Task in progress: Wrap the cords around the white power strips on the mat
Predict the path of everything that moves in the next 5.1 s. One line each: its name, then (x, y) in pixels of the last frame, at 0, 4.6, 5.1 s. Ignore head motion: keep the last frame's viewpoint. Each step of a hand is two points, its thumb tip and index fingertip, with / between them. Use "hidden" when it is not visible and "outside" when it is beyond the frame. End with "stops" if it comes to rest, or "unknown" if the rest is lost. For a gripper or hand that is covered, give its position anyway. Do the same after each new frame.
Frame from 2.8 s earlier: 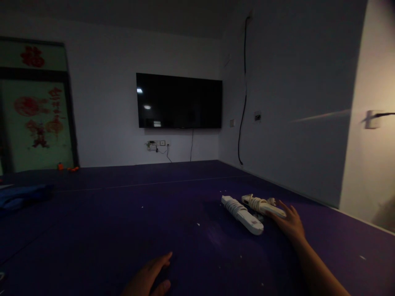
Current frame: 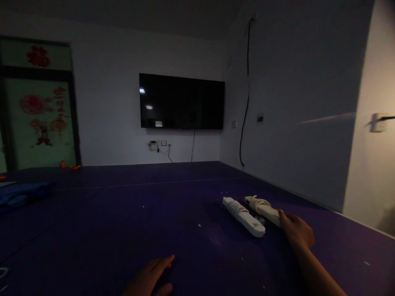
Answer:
right hand: (280, 211)/(284, 216) outside outside

